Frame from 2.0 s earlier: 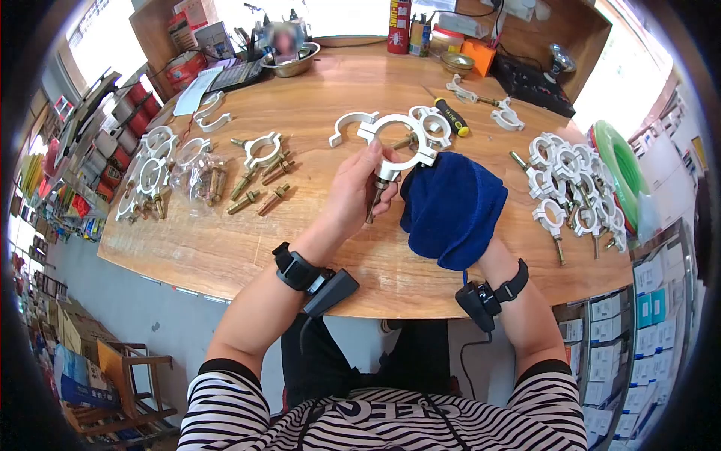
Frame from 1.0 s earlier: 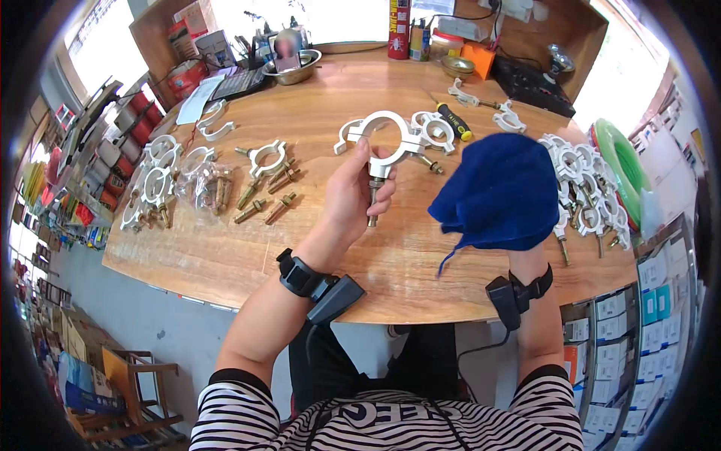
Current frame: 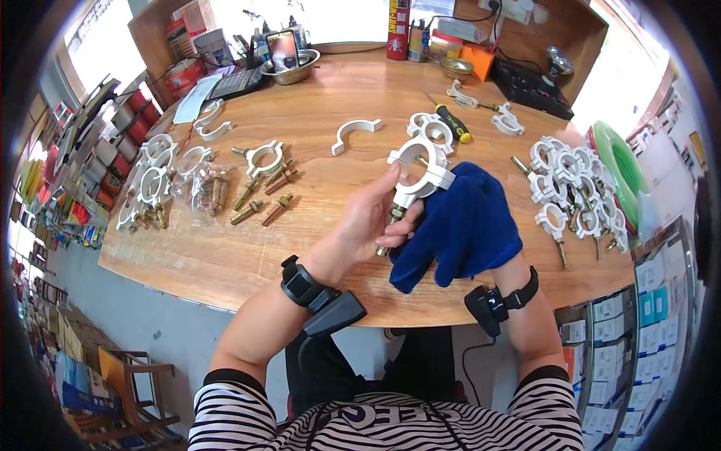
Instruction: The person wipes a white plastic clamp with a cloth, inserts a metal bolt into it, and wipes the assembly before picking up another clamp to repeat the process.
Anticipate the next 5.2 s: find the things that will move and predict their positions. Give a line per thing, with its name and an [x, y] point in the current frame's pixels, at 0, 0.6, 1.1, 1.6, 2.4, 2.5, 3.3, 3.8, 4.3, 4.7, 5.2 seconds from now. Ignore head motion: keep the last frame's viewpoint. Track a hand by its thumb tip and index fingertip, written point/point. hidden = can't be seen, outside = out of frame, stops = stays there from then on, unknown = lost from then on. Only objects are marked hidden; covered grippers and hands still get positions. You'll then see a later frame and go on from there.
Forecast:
white pipe clamp with bolt: [418, 173] [438, 205] [425, 192] [430, 200] [398, 191] [396, 191] [375, 175] [429, 215] [377, 173] [415, 203] [408, 209]
blue cloth: [462, 225] [480, 223] [474, 231] [462, 247] [453, 254] [471, 249] [477, 234] [472, 227] [480, 213] [471, 220] [466, 235]
left hand: [390, 163]/[421, 189] [427, 195]/[429, 219] [403, 166]/[417, 206] [405, 174]/[424, 194] [367, 151]/[406, 174] [370, 154]/[393, 184] [382, 157]/[423, 188] [417, 185]/[430, 207] [383, 154]/[406, 195] [405, 174]/[419, 204] [402, 178]/[413, 201]
right hand: [435, 212]/[431, 186] [447, 232]/[450, 198] [432, 232]/[430, 208] [416, 249]/[408, 199] [421, 271]/[403, 240] [428, 255]/[411, 206] [454, 215]/[445, 175] [430, 217]/[435, 170] [451, 207]/[456, 174] [429, 216]/[435, 159] [426, 237]/[418, 179]

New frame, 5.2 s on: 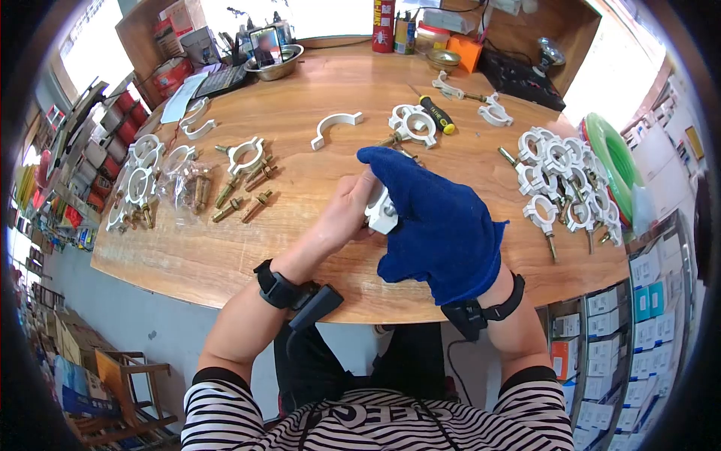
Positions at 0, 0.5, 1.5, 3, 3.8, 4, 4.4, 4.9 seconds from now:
white pipe clamp with bolt: [383, 203] [365, 205] [382, 229] [384, 179] [393, 201] [392, 200] [372, 165] [364, 151]
blue cloth: [439, 229] [448, 224] [443, 234] [479, 209] [455, 220] [452, 218] [435, 220] [416, 227]
left hand: [376, 171]/[389, 195] [361, 178]/[385, 215] [383, 190]/[403, 171] [355, 150]/[374, 164] [365, 155]/[385, 181] [366, 155]/[387, 181] [334, 145]/[359, 159] [330, 145]/[360, 150]
right hand: [397, 232]/[385, 171] [400, 229]/[397, 198] [394, 230]/[400, 192] [440, 212]/[446, 174] [406, 236]/[413, 199] [401, 238]/[405, 197] [398, 230]/[398, 201] [378, 250]/[387, 226]

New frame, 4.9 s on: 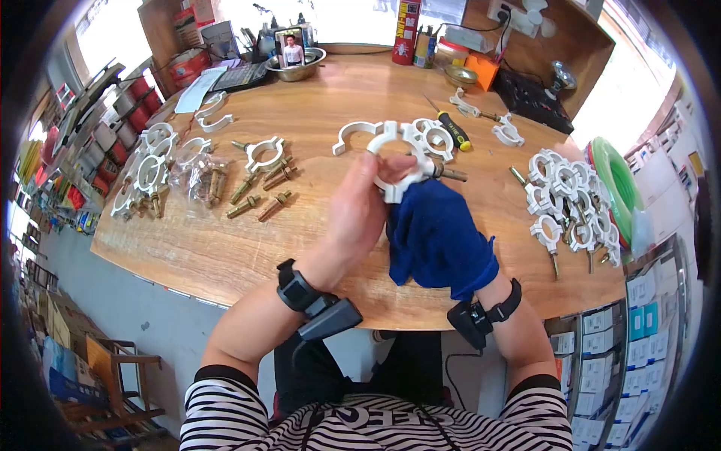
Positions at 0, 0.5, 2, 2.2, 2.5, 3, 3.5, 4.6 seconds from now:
white pipe clamp with bolt: [397, 161] [397, 162] [401, 174] [406, 171] [418, 167] [374, 163] [363, 160] [353, 156]
blue cloth: [439, 238] [434, 241] [448, 237] [450, 234] [450, 234] [495, 217] [480, 220] [426, 252]
left hand: [364, 152]/[393, 160] [371, 154]/[400, 159] [376, 156]/[410, 155] [368, 151]/[419, 152] [400, 171]/[434, 163] [336, 140]/[366, 147] [319, 129]/[345, 148] [309, 123]/[343, 142]
right hand: [401, 258]/[412, 235] [401, 261]/[406, 247] [414, 247]/[411, 225] [415, 239]/[414, 220] [414, 222]/[414, 197] [500, 187]/[477, 175] [447, 207]/[442, 183] [391, 185]/[393, 180]

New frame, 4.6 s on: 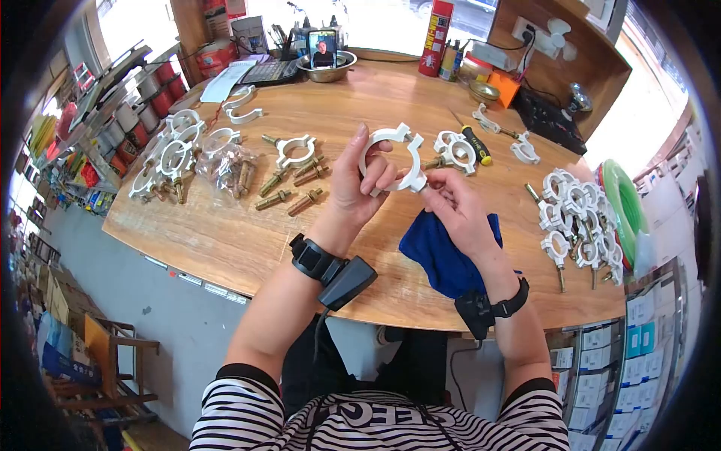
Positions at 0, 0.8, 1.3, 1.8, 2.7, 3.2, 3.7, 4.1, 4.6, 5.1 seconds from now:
left hand: [355, 127]/[387, 147] [370, 133]/[399, 158] stops
right hand: [426, 191]/[427, 187] [430, 199]/[425, 204] [438, 187]/[428, 194] [436, 192]/[434, 188] [434, 193]/[428, 185] [438, 189]/[431, 189] [437, 190]/[424, 193] [447, 185]/[427, 190] [440, 187]/[426, 194] [438, 189]/[425, 198]

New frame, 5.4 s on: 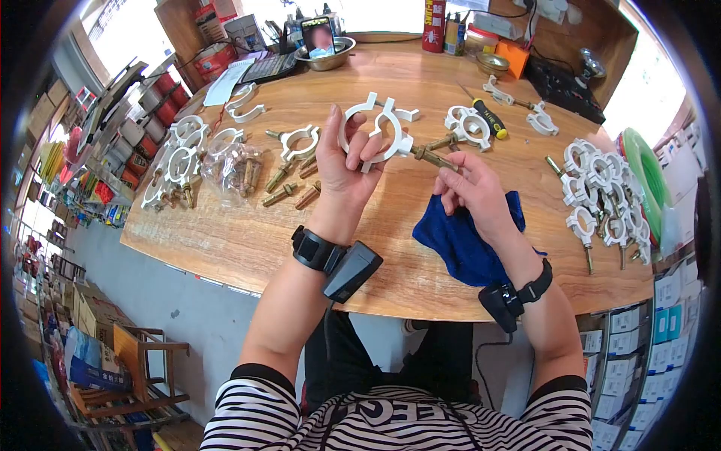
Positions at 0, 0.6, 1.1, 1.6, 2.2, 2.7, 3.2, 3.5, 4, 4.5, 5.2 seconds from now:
white pipe clamp with bolt: [373, 134] [374, 132] [375, 133] [376, 133] [376, 133] [375, 133] [375, 133] [375, 132] [375, 131] [378, 134] [391, 138]
left hand: [332, 108]/[362, 120] [331, 108]/[359, 120] [332, 109]/[360, 121] [333, 109]/[363, 120] [333, 110]/[362, 121] [334, 108]/[361, 121] [333, 109]/[362, 121] [333, 108]/[360, 121] [333, 108]/[361, 119] [337, 108]/[363, 123] [349, 104]/[408, 110]

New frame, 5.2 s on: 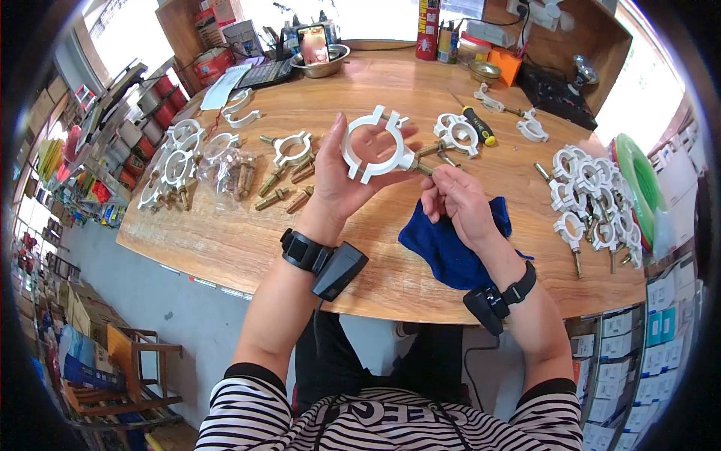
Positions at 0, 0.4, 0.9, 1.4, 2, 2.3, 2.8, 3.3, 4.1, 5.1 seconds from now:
white pipe clamp with bolt: [377, 145] [379, 148] [427, 113] [423, 127] [442, 192] [437, 195] [432, 198] [434, 205] stops
left hand: [337, 113]/[394, 118] [346, 116]/[397, 124] [357, 118]/[370, 116] [421, 135]/[411, 114] [429, 182]/[441, 173] [429, 186]/[439, 176] [424, 181]/[436, 174] [427, 187]/[437, 182] [427, 186]/[435, 187] unknown
right hand: [440, 169]/[426, 187] [438, 165]/[431, 183] [448, 162]/[435, 175] [432, 189]/[438, 181] [451, 166]/[447, 160] [445, 170]/[445, 173] [444, 171]/[444, 169] [441, 173]/[443, 174] [441, 171]/[440, 173] [438, 175]/[437, 173]

